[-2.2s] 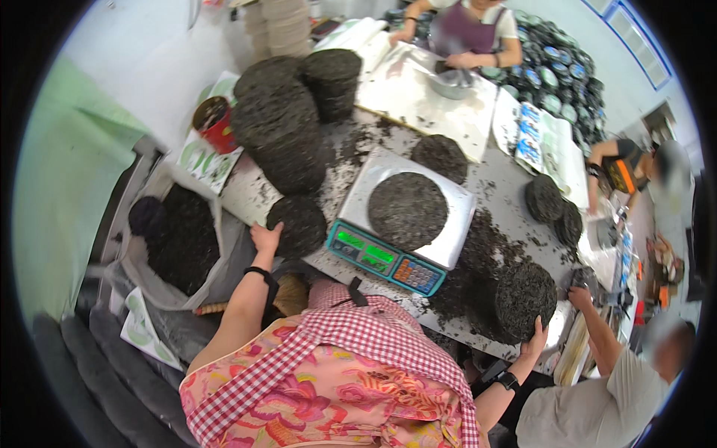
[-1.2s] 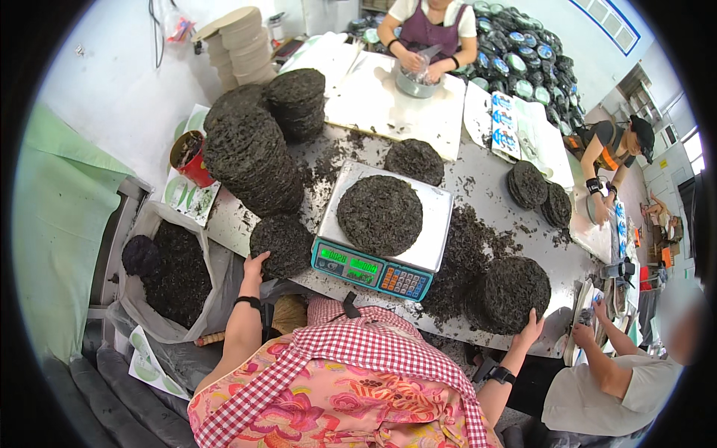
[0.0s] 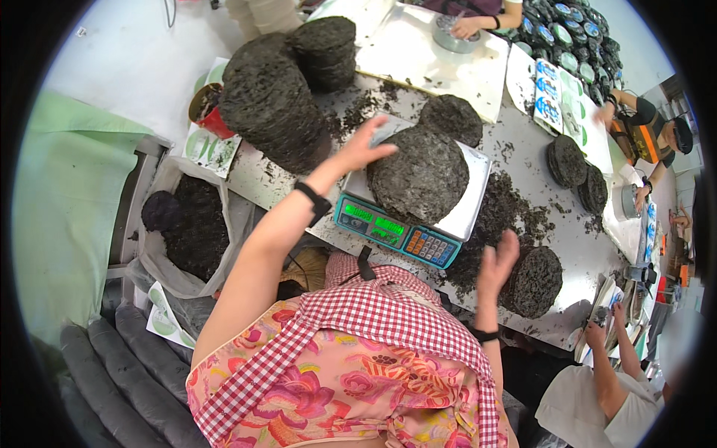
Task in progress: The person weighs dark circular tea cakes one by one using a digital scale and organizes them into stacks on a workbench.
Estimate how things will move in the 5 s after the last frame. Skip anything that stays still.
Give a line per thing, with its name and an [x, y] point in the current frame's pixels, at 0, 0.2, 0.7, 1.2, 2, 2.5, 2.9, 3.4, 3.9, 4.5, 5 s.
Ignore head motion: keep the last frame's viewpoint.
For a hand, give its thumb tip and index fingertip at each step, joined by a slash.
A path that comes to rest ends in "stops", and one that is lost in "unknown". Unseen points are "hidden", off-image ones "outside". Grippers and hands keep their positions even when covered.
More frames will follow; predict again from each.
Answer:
dark round tea cake: [418, 174] [443, 183] [430, 156] [430, 159] [430, 159] [444, 147] [391, 91] [397, 95] stops
broken tea cake piece: hidden hidden hidden [526, 239] [492, 216] [504, 205] [511, 199] [503, 204] stops
dark round tea cake: hidden hidden hidden hidden hidden [265, 77] [265, 77] [262, 92] [265, 104] [444, 181] [436, 182]
left hand: [392, 149]/[387, 121] [427, 172]/[416, 145] [408, 139]/[400, 130] [497, 261]/[503, 237] [474, 242]/[475, 221] [422, 138]/[405, 121] [385, 95]/[365, 92] [238, 98]/[223, 86] [236, 115]/[208, 107] [398, 168]/[377, 133] [253, 112]/[229, 106]
right hand: [491, 249]/[514, 235] [459, 207]/[485, 195] [483, 180]/[498, 166] [507, 261]/[512, 256] [502, 233]/[519, 211] [482, 173]/[478, 164] [522, 224]/[517, 219] [455, 231]/[460, 216] [531, 296]/[547, 308] [511, 253]/[529, 245] [529, 299]/[543, 308]

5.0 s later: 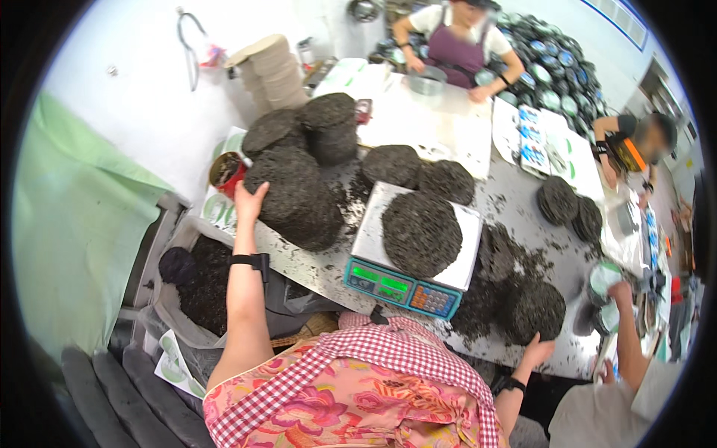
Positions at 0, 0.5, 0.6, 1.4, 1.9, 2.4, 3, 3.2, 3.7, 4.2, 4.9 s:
broken tea cake piece: [495, 252] [495, 252] [495, 252] [495, 252] [495, 252] [490, 250] [513, 242] [460, 244] [476, 255] hidden hidden
dark round tea cake: [534, 311] [441, 242] [423, 232] hidden hidden hidden hidden hidden hidden hidden hidden
dark round tea cake: [280, 181] [288, 156] [351, 183] [410, 231] hidden hidden hidden hidden hidden hidden hidden
dark round tea cake: hidden hidden [287, 184] [284, 196] [415, 232] [418, 236] [418, 236] [418, 236] [418, 236] [478, 239] [537, 201]
left hand: [267, 185]/[245, 178] [282, 176]/[272, 162] [344, 203]/[347, 188] [261, 197]/[243, 187] [387, 221]/[378, 206] [373, 219]/[369, 198] [376, 214]/[377, 194] [423, 215]/[424, 195] [449, 225]/[448, 225] [464, 233]/[452, 200] [357, 208]/[353, 189]
right hand: [537, 334]/[553, 339] [474, 258]/[479, 248] [469, 255]/[479, 243] [478, 311]/[479, 306] [447, 246]/[462, 232] [490, 269]/[509, 263] [518, 259]/[519, 250] [479, 260]/[477, 243] [478, 253]/[478, 246] [473, 269]/[484, 263] [535, 207]/[526, 215]

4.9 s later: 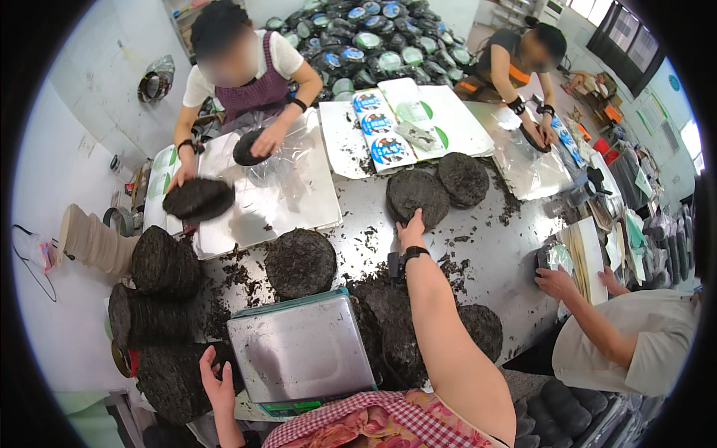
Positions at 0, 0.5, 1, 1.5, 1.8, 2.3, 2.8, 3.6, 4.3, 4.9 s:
dark round tea cake: [478, 333] [467, 333] [444, 326] hidden hidden hidden hidden hidden hidden hidden
dark round tea cake: [170, 381] [171, 370] [167, 371] [273, 356] [290, 354] [290, 354] hidden hidden hidden hidden
dark round tea cake: hidden hidden hidden [466, 318] [469, 319] [455, 327] hidden hidden hidden hidden
dark round tea cake: hidden hidden hidden [169, 376] [169, 376] [164, 368] [283, 365] [292, 345] [335, 332] [230, 267]
left hand: [226, 366]/[210, 348] [159, 386]/[145, 377] [164, 384]/[147, 390] [244, 372]/[218, 359] [184, 386]/[157, 381] [154, 387]/[139, 388] [297, 406]/[293, 400] [264, 372]/[248, 363] [308, 355]/[276, 333] [157, 387]/[137, 384]
right hand: [418, 208]/[414, 217] [479, 326]/[503, 310] [462, 334]/[471, 321] [475, 328]/[504, 322] [478, 333]/[503, 327] [471, 336]/[471, 321] [386, 339]/[395, 320] [339, 362]/[338, 337] [372, 349]/[389, 328] [250, 292]/[258, 264]

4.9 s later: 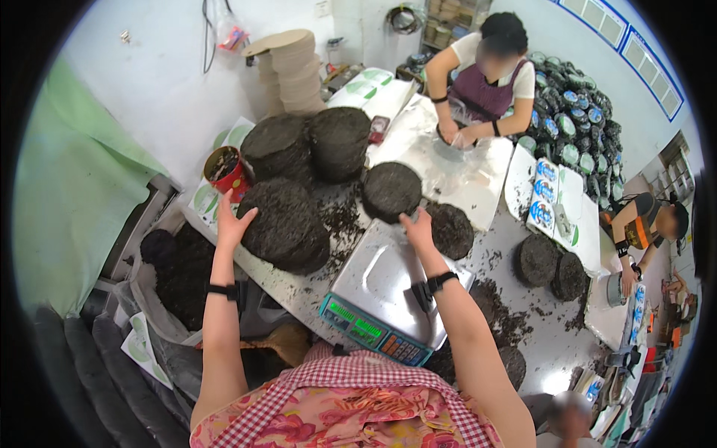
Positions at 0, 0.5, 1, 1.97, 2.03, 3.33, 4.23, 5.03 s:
dark round tea cake: [511, 367] [502, 370] [447, 329] hidden hidden hidden hidden hidden
dark round tea cake: [276, 217] [282, 214] [377, 241] [415, 292] [415, 292] hidden hidden hidden
dark round tea cake: hidden hidden [499, 378] [487, 336] [472, 336] hidden hidden hidden
dark round tea cake: hidden hidden [288, 245] [289, 210] [306, 218] [410, 295] [500, 251] [518, 250]
dark round tea cake: hidden hidden hidden hidden hidden [279, 227] [279, 227] [269, 216]
left hand: [253, 208]/[235, 190] [264, 226]/[241, 211] [354, 276]/[367, 268] [263, 221]/[248, 208] [283, 229]/[272, 215] [384, 267]/[382, 252] [385, 265]/[390, 250] [279, 199]/[278, 182]
right hand: [401, 218]/[419, 207] [499, 388]/[505, 398] [468, 345]/[474, 339] [497, 374]/[505, 364] [483, 358]/[493, 345] [445, 310]/[462, 296] [511, 272]/[507, 269] [503, 345]/[518, 344]

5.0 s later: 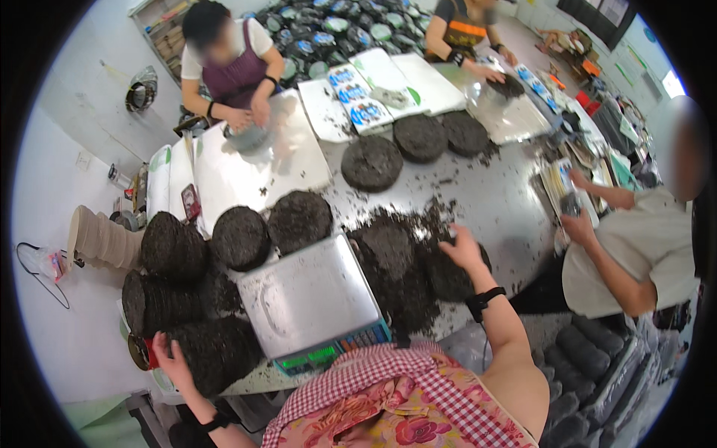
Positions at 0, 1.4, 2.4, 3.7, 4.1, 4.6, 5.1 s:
dark round tea cake: [188, 358] [294, 309] hidden hidden hidden hidden hidden
dark round tea cake: hidden [207, 361] [207, 361] [313, 283] [374, 181] [431, 132] [448, 131]
left hand: [177, 344]/[165, 335] [216, 368]/[195, 368] [283, 381]/[268, 372] [315, 294]/[301, 271] [312, 240]/[300, 220] [247, 311]/[237, 297] [188, 365]/[173, 367]
right hand: [441, 243]/[453, 226] [471, 269]/[493, 263] [402, 250]/[415, 237] [404, 264]/[412, 248] [398, 193]/[399, 189] [436, 144]/[441, 158] [465, 272]/[492, 260]

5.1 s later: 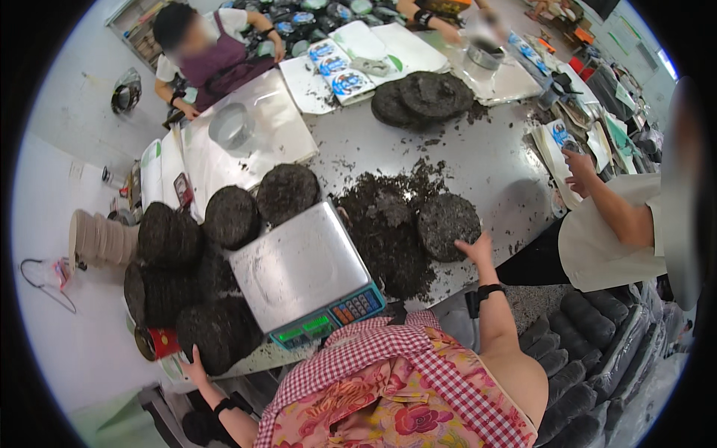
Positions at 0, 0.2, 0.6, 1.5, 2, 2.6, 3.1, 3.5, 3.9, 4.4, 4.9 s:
dark round tea cake: [449, 226] [448, 225] [378, 249] hidden hidden hidden hidden hidden hidden hidden hidden
dark round tea cake: [210, 337] [210, 333] [211, 326] [313, 259] [313, 259] hidden hidden hidden hidden hidden hidden
dark round tea cake: hidden hidden [448, 230] [445, 213] [448, 218] [357, 278] [375, 262] [383, 234] [446, 237] stops
dark round tea cake: hidden hidden hidden [204, 337] [193, 334] [316, 266] [314, 273] [297, 269] [302, 277] [302, 277] [311, 266]
left hand: [191, 346]/[176, 350] [198, 344]/[187, 348] [191, 345]/[182, 348] [213, 348]/[194, 354] [193, 349]/[178, 359] [269, 291]/[253, 281] [243, 324]/[226, 314] [291, 309]/[306, 288] [256, 342]/[243, 328] [265, 350]/[253, 337] [306, 274]/[275, 265]
right hand: [460, 236]/[487, 224] [460, 240]/[487, 229] [415, 242]/[416, 228] [457, 230]/[473, 226] [465, 232]/[480, 226] [366, 249]/[364, 231] [417, 246]/[415, 237] [423, 222]/[418, 211] [459, 219]/[472, 203] [388, 195]/[387, 184] [376, 234]/[378, 207]

